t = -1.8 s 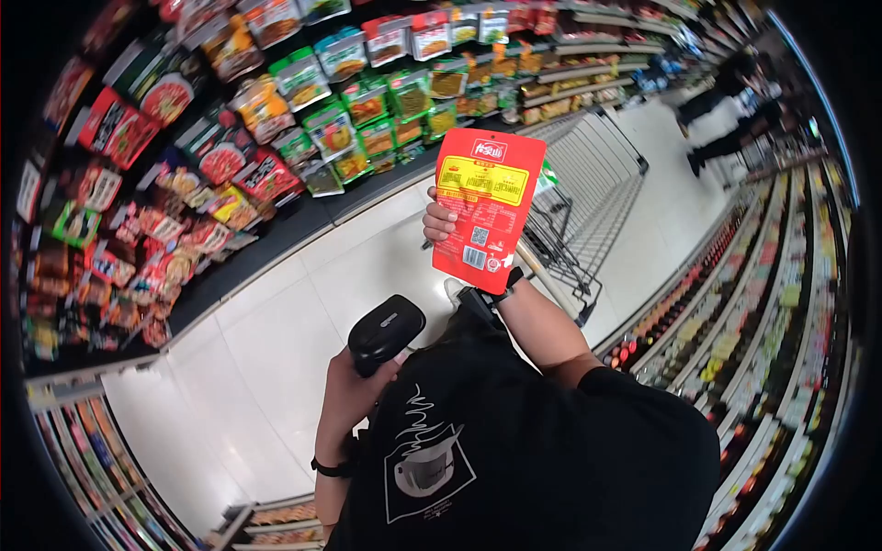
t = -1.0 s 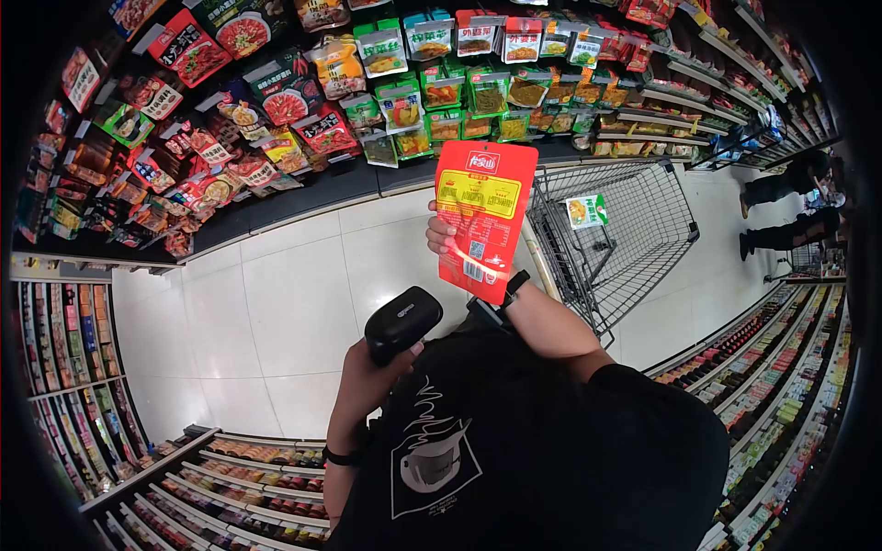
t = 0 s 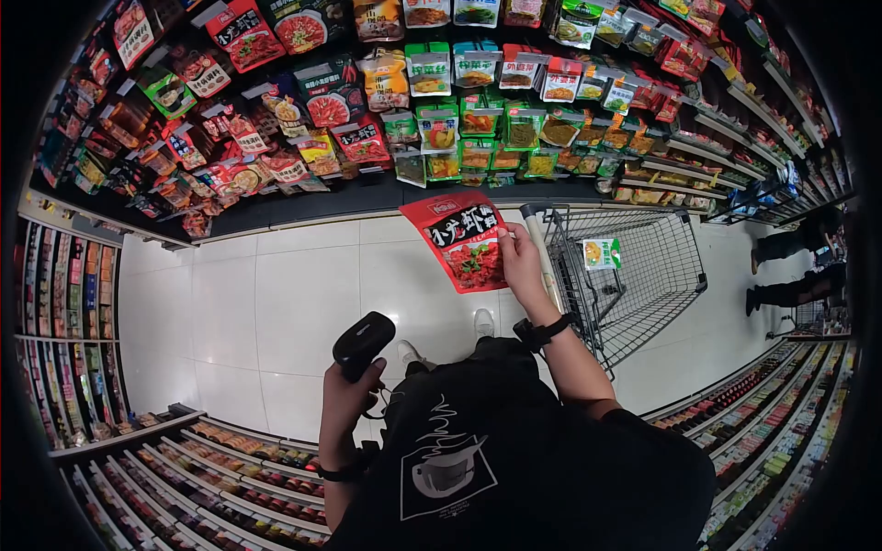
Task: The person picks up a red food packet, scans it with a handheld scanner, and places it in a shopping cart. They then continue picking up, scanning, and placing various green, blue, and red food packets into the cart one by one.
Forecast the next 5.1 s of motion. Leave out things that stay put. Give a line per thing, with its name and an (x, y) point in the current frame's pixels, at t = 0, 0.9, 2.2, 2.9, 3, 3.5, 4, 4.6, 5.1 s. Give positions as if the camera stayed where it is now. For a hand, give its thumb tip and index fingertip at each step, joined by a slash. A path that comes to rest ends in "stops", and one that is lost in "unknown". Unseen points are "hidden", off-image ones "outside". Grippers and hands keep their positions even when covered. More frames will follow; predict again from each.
red seasoning packet: (463, 241) (352, 312) (317, 204) (364, 158) (367, 158) (353, 149) stops
black handheld barcode scanner: (362, 343) (281, 383) (195, 285) (193, 222) stops
left hand: (382, 363)/(375, 361) (308, 382)/(293, 371) (209, 282)/(209, 285) (206, 217)/(207, 223) stops
right hand: (501, 231)/(499, 231) (372, 275)/(376, 280) (324, 192)/(326, 196) (364, 149)/(371, 155) (368, 148)/(374, 153) (360, 134)/(362, 136) stops

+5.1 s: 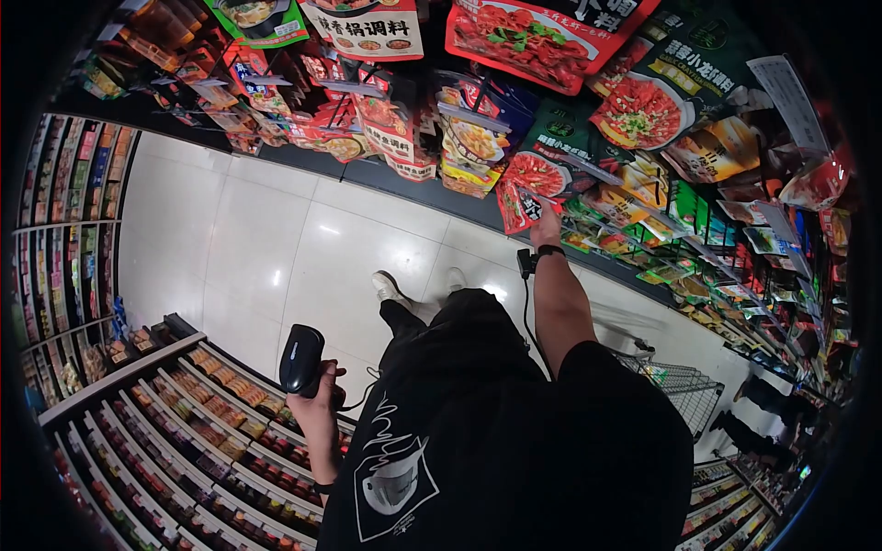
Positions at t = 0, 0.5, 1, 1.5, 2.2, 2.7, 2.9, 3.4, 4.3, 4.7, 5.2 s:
black handheld barcode scanner: (302, 360) (306, 359) (313, 366) (322, 362) (428, 279) (431, 283) (454, 300) (549, 416) (648, 447) (679, 409) (675, 398)
metal shopping cart: (684, 394) (684, 394) (684, 394) (684, 394) (684, 394) (684, 394) (684, 394) (684, 394) (684, 394) (648, 427) (660, 416)
left hand: (329, 363)/(327, 360) (336, 363)/(335, 360) (344, 373)/(339, 369) (354, 369)/(347, 364) (446, 309)/(442, 304) (433, 315)/(433, 307) (449, 329)/(450, 322) (532, 435)/(532, 427) (632, 461)/(635, 452) (667, 426)/(664, 420) (667, 418)/(664, 408)
right hand: (539, 197)/(539, 195) (537, 198)/(539, 197) (541, 194)/(543, 192) (522, 223)/(526, 225) (563, 329)/(559, 329) (499, 389)/(499, 387) (487, 412)/(486, 409) (436, 446)/(432, 443) (591, 527)/(600, 526) (628, 457)/(631, 458) (644, 455)/(646, 456)

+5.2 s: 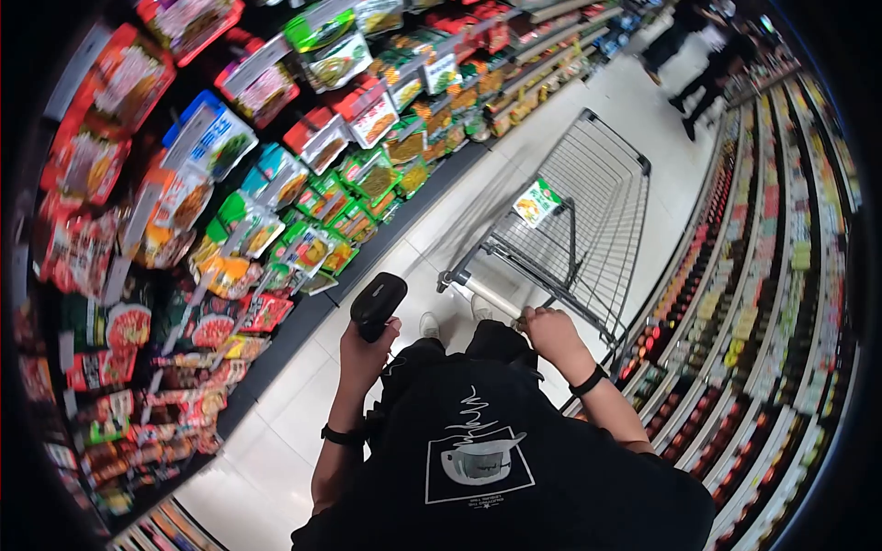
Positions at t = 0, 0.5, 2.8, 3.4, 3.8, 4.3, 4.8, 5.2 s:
black handheld barcode scanner: (376, 304) (446, 318) hidden (442, 509) (442, 473) (431, 422) (458, 309) (451, 281)
metal shopping cart: (565, 227) (573, 209) stops
left hand: (398, 324)/(389, 319) (465, 358)/(435, 335) unknown
right hand: (521, 324)/(530, 316) (445, 353)/(429, 356) unknown

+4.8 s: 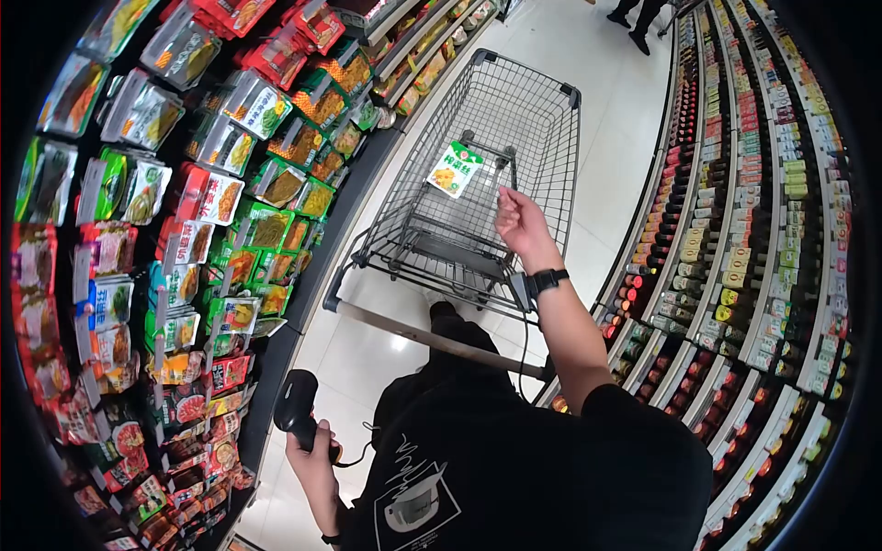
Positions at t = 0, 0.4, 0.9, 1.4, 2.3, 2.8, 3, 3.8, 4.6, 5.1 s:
black handheld barcode scanner: (295, 405) (282, 380) (274, 373) (275, 363) (281, 353) (270, 378) (260, 405) (280, 471) (283, 464) (275, 462)
green and white pickle packet: (453, 168) (453, 168) (453, 168) (455, 159) (475, 177) (461, 134) (430, 158) (265, 366) (276, 339) (257, 343)
left hand: (325, 423)/(313, 413) (309, 396)/(298, 394) (299, 382)/(295, 391) (300, 374)/(290, 376) (307, 367)/(298, 369) (291, 392)/(285, 389) (283, 417)/(280, 411) (304, 491)/(302, 479) (306, 485)/(303, 473) (297, 483)/(293, 468)
right hand: (510, 191)/(502, 192) (479, 191)/(474, 192) (457, 185)/(459, 191) (447, 169)/(468, 183) (476, 179)/(478, 184) (474, 142)/(465, 143) (416, 172)/(413, 187) (272, 360)/(280, 374) (273, 328)/(280, 340) (264, 318)/(271, 335)

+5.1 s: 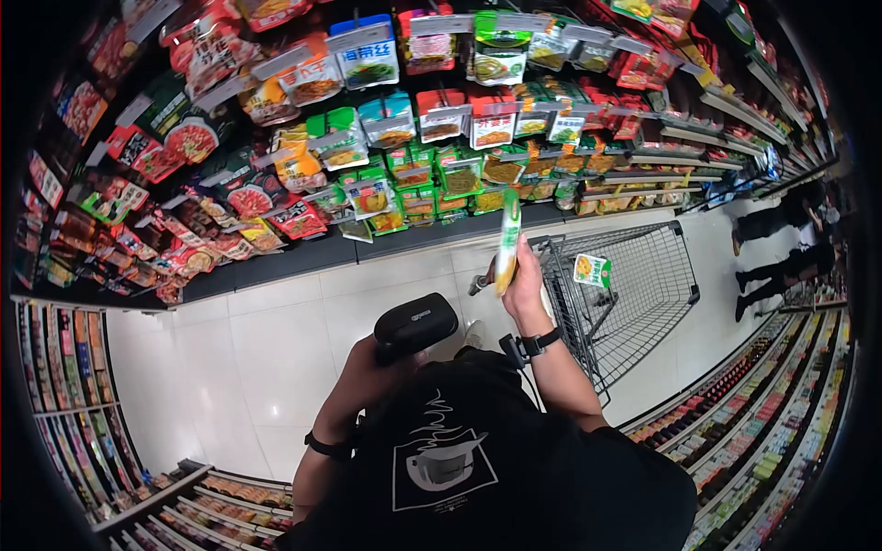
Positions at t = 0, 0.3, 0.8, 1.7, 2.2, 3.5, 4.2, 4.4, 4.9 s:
black handheld barcode scanner: (415, 326) (356, 324) (294, 368) (237, 324) (238, 272) (250, 261) (245, 296) (250, 305) (309, 318)
green and white pickle packet: (509, 242) (454, 256) (373, 245) (334, 233) (347, 175) (343, 156) (341, 146) stops
left hand: (420, 360)/(419, 346) (368, 348)/(365, 344) (310, 383)/(310, 380) (245, 338)/(248, 340) (249, 280)/(251, 286) (261, 266)/(262, 275) (256, 307)/(257, 309) (259, 319)/(260, 319) (310, 339)/(310, 331)
right hand: (525, 236)/(504, 248) (474, 248)/(467, 248) (390, 255)/(388, 244) (347, 242)/(348, 232) (361, 177)/(362, 170) (353, 157)/(355, 159) (431, 264)/(434, 263) (456, 303)/(460, 305) (480, 389)/(482, 389)

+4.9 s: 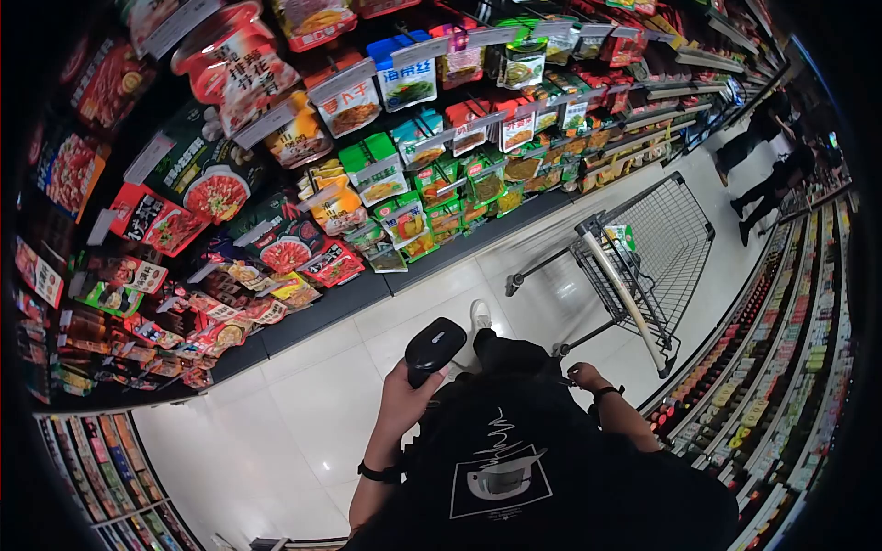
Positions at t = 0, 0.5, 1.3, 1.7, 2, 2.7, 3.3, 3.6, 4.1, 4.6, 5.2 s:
black handheld barcode scanner: (434, 349) (511, 312) (586, 237) (589, 228) (579, 232) (567, 244) (533, 296) (501, 346) (427, 435) (401, 469) (404, 460)
green and white pickle packet: (620, 238) (620, 238) (620, 238) (620, 238) (620, 235) (637, 232) (690, 209) (661, 217) (549, 277) (482, 323) (475, 334)
left hand: (445, 370)/(438, 362) (526, 331)/(514, 326) (599, 253)/(588, 254) (604, 245)/(596, 248) (595, 246)/(589, 250) (583, 258)/(580, 269) (551, 313)/(541, 315) (521, 362)/(510, 359) (451, 447)/(445, 444) (427, 478)/(422, 475) (425, 472)/(422, 469)
right hand: (567, 373)/(567, 373) (649, 300)/(636, 300) (649, 262)/(644, 262) (619, 254)/(615, 256) (612, 240)/(608, 248) (631, 237)/(628, 239) (683, 228)/(682, 220) (664, 238)/(659, 226) (567, 282)/(555, 274) (504, 326)/(492, 314) (500, 332)/(487, 324)

